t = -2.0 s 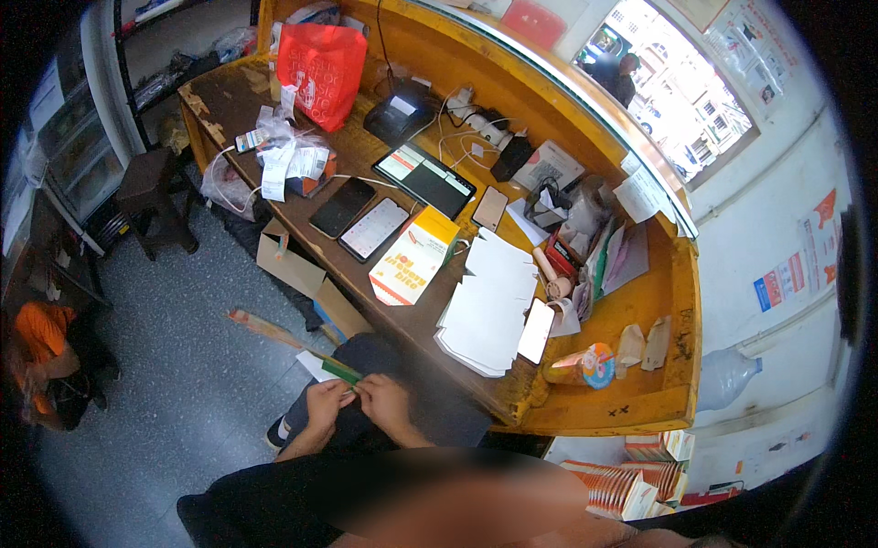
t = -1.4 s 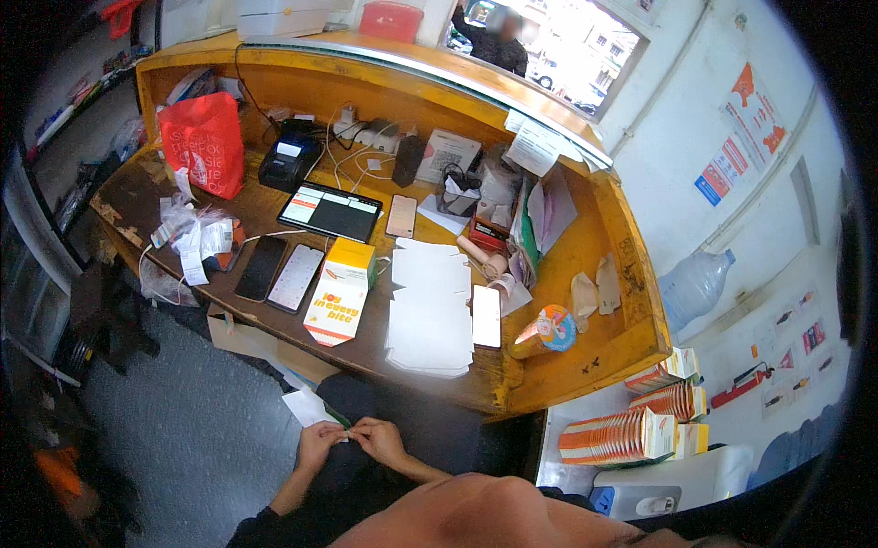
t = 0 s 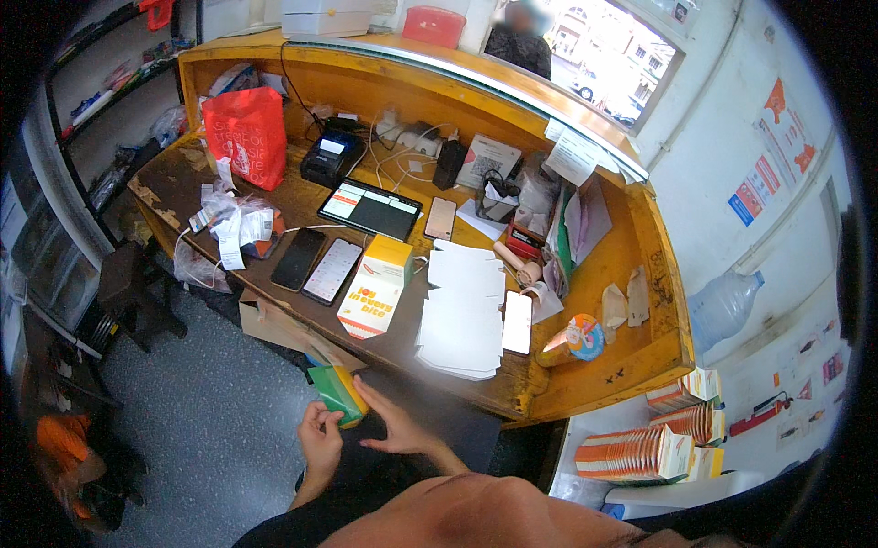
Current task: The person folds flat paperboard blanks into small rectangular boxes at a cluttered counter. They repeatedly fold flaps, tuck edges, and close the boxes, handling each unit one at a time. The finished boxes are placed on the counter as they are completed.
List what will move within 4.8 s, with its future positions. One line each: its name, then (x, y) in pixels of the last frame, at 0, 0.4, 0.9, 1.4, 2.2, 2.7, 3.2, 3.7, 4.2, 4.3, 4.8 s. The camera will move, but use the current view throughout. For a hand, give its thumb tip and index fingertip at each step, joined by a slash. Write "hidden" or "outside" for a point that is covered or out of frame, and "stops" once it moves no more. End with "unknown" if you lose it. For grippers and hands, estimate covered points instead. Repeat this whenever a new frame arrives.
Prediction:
printed paperboard food box: (327, 373) (356, 349) (348, 357) (316, 352) (293, 376) (290, 370) (297, 407) (277, 363) (327, 344) (330, 344) (311, 358)
left hand: (336, 412)/(332, 407) (367, 428)/(363, 422) (378, 419)/(365, 398) (349, 405)/(345, 398) (311, 391)/(298, 377) (321, 379)/(304, 365) (332, 399)/(317, 384) (325, 386)/(312, 373) (363, 401)/(348, 368) (339, 390)/(307, 352) (315, 393)/(304, 392)
right hand: (360, 438)/(356, 385) (373, 385)/(380, 363) (375, 394)/(372, 383) (351, 413)/(350, 384) (352, 417)/(335, 398) (361, 383)/(357, 370) (353, 392)/(350, 379) (343, 409)/(330, 387) (366, 374)/(358, 348) (367, 371)/(352, 348) (361, 385)/(345, 370)

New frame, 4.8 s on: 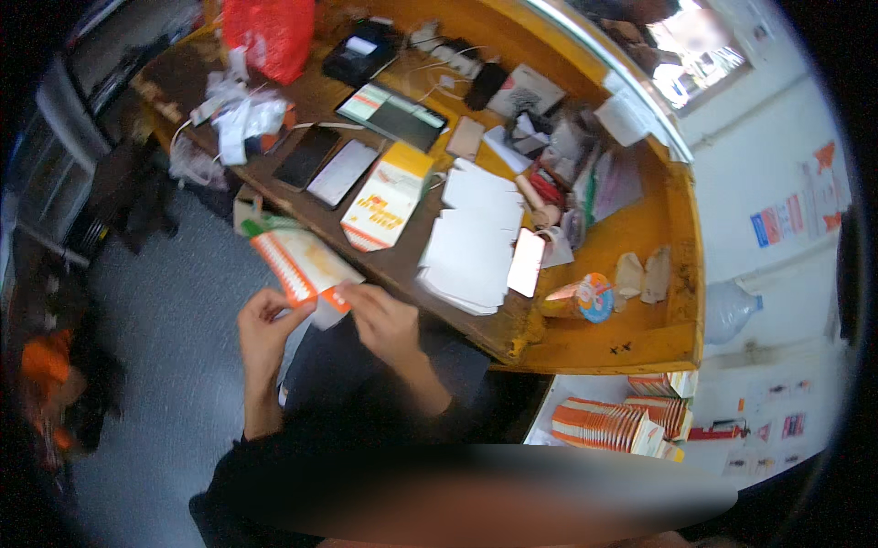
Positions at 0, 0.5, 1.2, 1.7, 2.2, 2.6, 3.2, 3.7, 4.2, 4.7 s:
printed paperboard food box: (307, 267) (316, 298) (301, 316) (300, 315) (295, 302) (305, 310) (310, 293) (310, 299) (300, 314) (314, 281)
left hand: (306, 307)/(294, 305) (307, 301)/(300, 297) (310, 317)/(310, 316) (313, 313)/(309, 309) (319, 313)/(316, 306) (322, 312)/(318, 305) (332, 305)/(327, 297) (345, 309)/(329, 289) (340, 314)/(333, 302) (351, 292)/(347, 281)
right hand: (357, 303)/(343, 285) (343, 312)/(342, 296) (333, 316)/(329, 307) (332, 319)/(327, 308) (340, 326)/(332, 313) (349, 323)/(344, 310) (356, 315)/(357, 307) (361, 310)/(365, 303) (354, 320)/(360, 312) (369, 301)/(372, 289)

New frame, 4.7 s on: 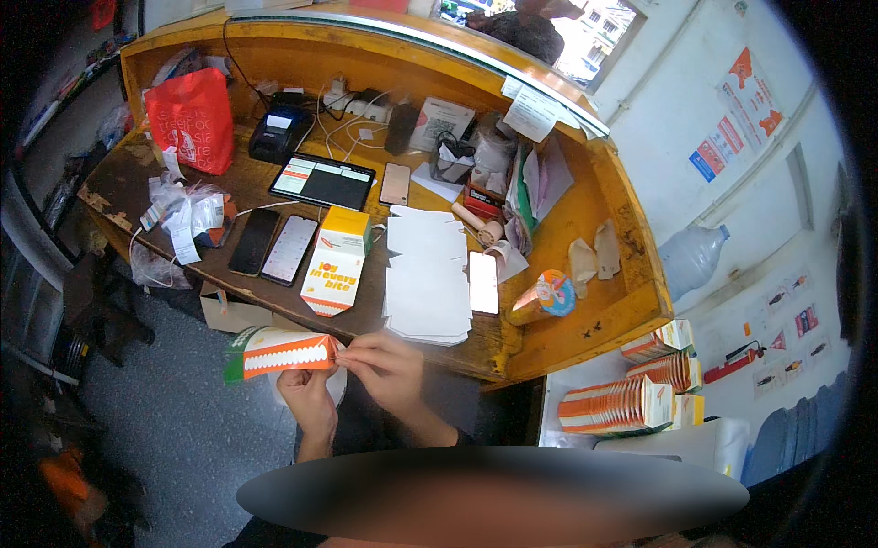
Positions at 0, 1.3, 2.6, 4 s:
printed paperboard food box: (288, 356) (315, 354) (265, 408) (266, 365)
left hand: (325, 358)/(318, 348) (340, 426)/(345, 422) (314, 377)/(320, 376) (320, 387)/(307, 375)
right hand: (342, 362)/(341, 350) (370, 352)/(360, 349) (328, 374)/(327, 376) (324, 386)/(318, 363)

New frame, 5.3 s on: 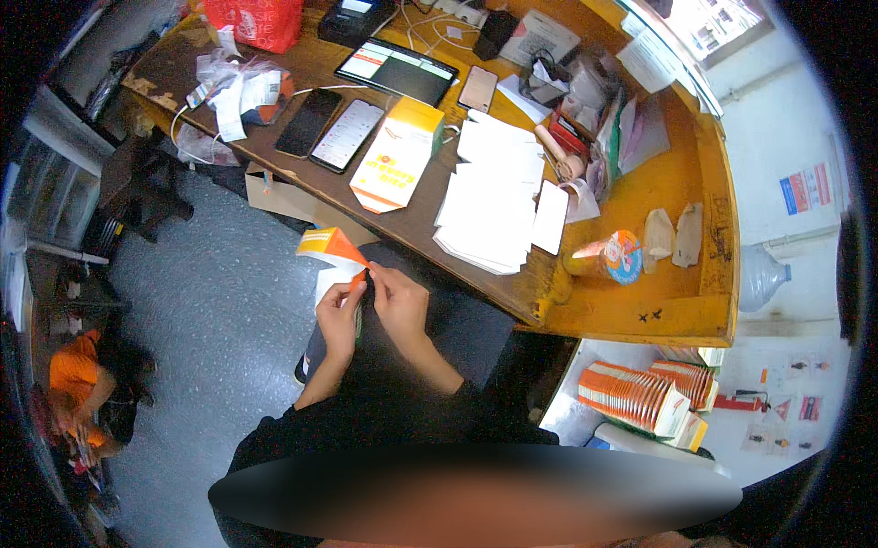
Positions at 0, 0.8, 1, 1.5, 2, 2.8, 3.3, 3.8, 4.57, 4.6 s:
printed paperboard food box: (333, 263) (321, 275) (321, 278) (307, 260) (358, 259) (488, 204) stops
clear plastic takeaway bag with receipts: (247, 90) (247, 90) (247, 90) (247, 90) (247, 90) (247, 90) (247, 90) (260, 90) (349, 0) outside
left hand: (360, 289)/(356, 284) (360, 289)/(355, 280) (359, 284)/(352, 274) (345, 262)/(331, 247) (299, 259)/(323, 247) (283, 176)/(273, 179) (262, 140)/(258, 156) stops
right hand: (376, 273)/(373, 267) (372, 281)/(369, 274) (373, 280)/(367, 273) (365, 282)/(353, 243) (400, 265)/(398, 240) (543, 171)/(573, 153) (299, 78)/(313, 67) (256, 80)/(280, 68) outside outside

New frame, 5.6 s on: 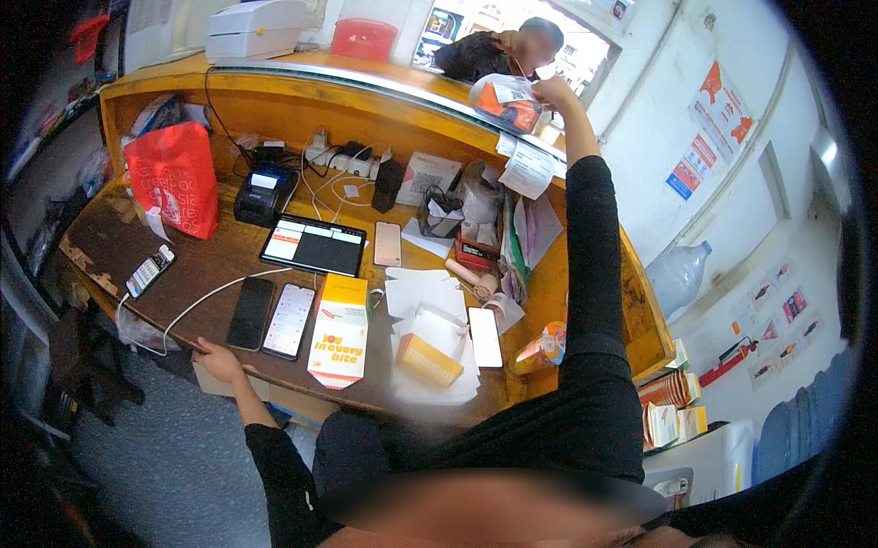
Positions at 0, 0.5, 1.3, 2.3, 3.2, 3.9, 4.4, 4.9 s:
printed paperboard food box: (431, 348) (431, 348) (401, 380) (367, 449) (365, 468) (362, 473) (281, 424) (207, 472)
left hand: (198, 336)/(198, 353) (200, 330)/(198, 348) (343, 363)/(353, 337) (319, 423)/(317, 385) (321, 417)/(318, 411) (325, 417)/(324, 426) (261, 410)/(259, 400) (198, 464)/(197, 451)
right hand: (530, 87)/(535, 92) (461, 266)/(468, 252) (428, 442)/(423, 435) (407, 496)/(401, 499) (381, 409)/(368, 394) (369, 450)/(367, 443) (358, 316)/(352, 317) (338, 249)/(328, 245)

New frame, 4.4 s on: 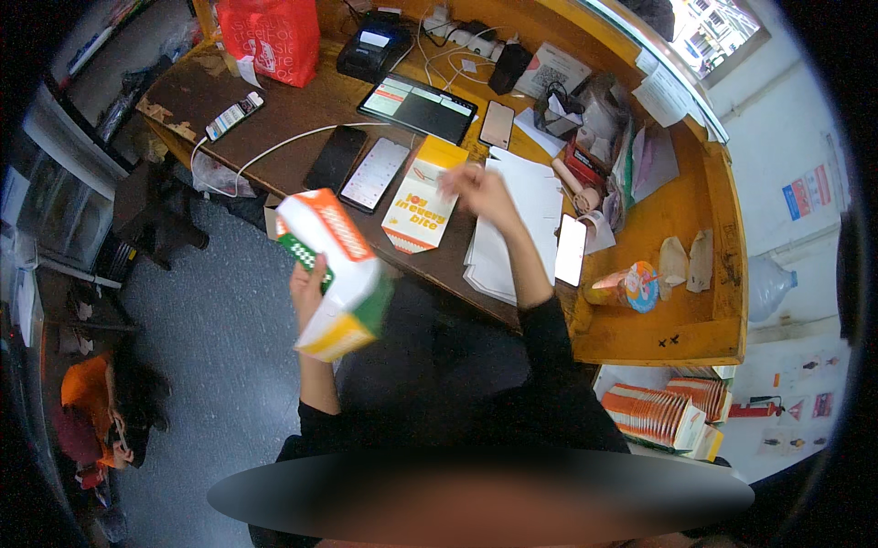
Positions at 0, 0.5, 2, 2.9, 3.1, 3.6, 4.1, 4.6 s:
printed paperboard food box: (336, 277) (244, 313) (369, 345) (425, 333) (461, 303) (441, 171) (432, 189) (430, 197)
left hand: (319, 259)/(320, 248) (238, 306)/(242, 293) (354, 328)/(350, 309) (403, 339)/(405, 316) (440, 312)/(429, 274) (389, 182)/(402, 170) (432, 217)/(419, 198) (443, 231)/(426, 202)
right hand: (450, 184)/(443, 183) (443, 117)/(434, 111) (397, 326)/(386, 315) (423, 351)/(455, 275) (449, 316)/(503, 263) (444, 166)/(494, 133) (428, 196)/(475, 159) (411, 172)/(424, 146)

